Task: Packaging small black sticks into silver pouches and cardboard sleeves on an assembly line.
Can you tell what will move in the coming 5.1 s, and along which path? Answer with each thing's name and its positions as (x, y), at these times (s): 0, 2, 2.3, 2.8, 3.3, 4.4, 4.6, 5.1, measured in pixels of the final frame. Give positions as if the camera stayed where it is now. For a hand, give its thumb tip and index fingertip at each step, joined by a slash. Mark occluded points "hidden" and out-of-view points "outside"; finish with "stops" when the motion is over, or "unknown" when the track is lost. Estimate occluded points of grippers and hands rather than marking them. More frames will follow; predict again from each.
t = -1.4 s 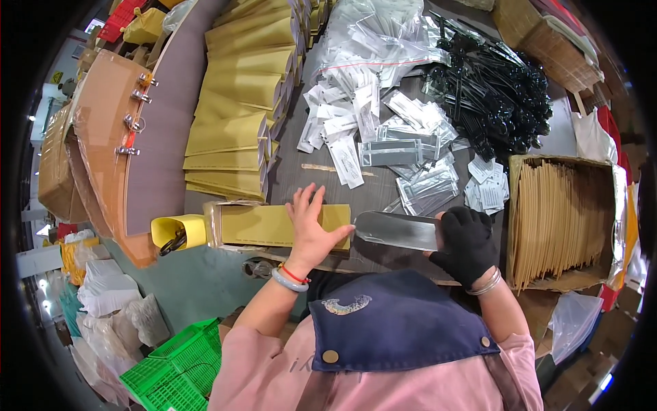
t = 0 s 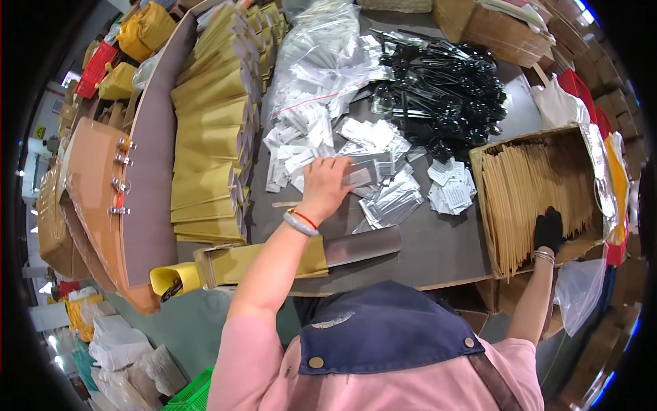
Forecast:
metal scoop: (361, 246) (364, 248) (365, 247) (391, 234) hidden (360, 250) (347, 249) (369, 246)
yellow-brown cardboard sleeve: (257, 261) (267, 263) (267, 262) (282, 261) (291, 255) (208, 226) stops
silver pouch: (364, 170) (362, 242) (356, 241) (358, 244) hidden hidden hidden hidden
pair of wooden sticks: hidden (383, 246) (371, 247) (365, 252) hidden hidden hidden hidden
left hand: (349, 186)/(348, 169) (325, 273)/(322, 238) (327, 271)/(330, 241) (352, 268)/(354, 235) (354, 257)/(365, 227) (329, 255)/(297, 225) (317, 239)/(308, 210) (349, 193)/(347, 184)
right hand: (542, 217)/(548, 212) (413, 245)/(399, 232) (406, 245)/(386, 232) (373, 257)/(364, 242) (378, 249)/(376, 236) (376, 265)/(376, 232) (356, 263)/(348, 227) (546, 214)/(552, 211)

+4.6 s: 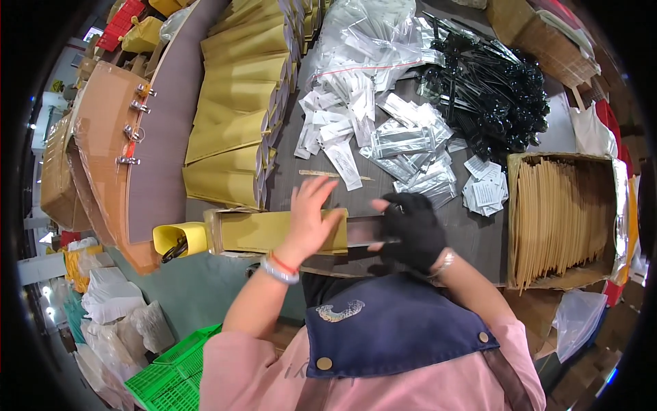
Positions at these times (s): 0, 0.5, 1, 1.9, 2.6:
metal scoop: (370, 230) (394, 231) stops
silver pouch: (398, 143) (410, 142) (423, 161) hidden (397, 226)
pair of wooden sticks: hidden hidden (585, 207) (478, 135) (438, 198)
left hand: (341, 215)/(336, 182) (382, 171)/(382, 161) (402, 186)/(400, 170) (473, 209)/(479, 181) (364, 265)/(379, 242)
right hand: (379, 247)/(379, 208) (563, 236)/(569, 234) (571, 238)/(575, 237) (490, 165)/(491, 158) (441, 229)/(441, 222)

